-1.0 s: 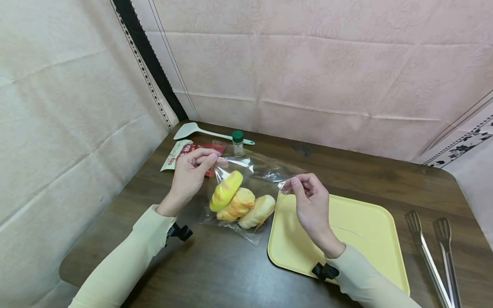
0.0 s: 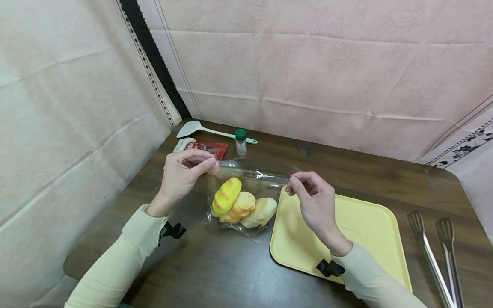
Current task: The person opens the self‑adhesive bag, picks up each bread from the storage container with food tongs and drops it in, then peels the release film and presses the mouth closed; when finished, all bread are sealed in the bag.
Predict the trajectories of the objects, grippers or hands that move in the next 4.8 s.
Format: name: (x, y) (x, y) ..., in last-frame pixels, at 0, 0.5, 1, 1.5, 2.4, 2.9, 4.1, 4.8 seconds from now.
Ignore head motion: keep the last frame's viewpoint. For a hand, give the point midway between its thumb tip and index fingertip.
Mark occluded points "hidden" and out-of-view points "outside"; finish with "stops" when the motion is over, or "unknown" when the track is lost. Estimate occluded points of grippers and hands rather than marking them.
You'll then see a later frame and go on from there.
left hand: (212, 161) (208, 162) (206, 165) (205, 169) (223, 174) (230, 177) (219, 171) (209, 175)
right hand: (289, 180) (288, 181) (290, 184) (289, 183) (238, 178) (231, 182) (277, 188) (282, 187)

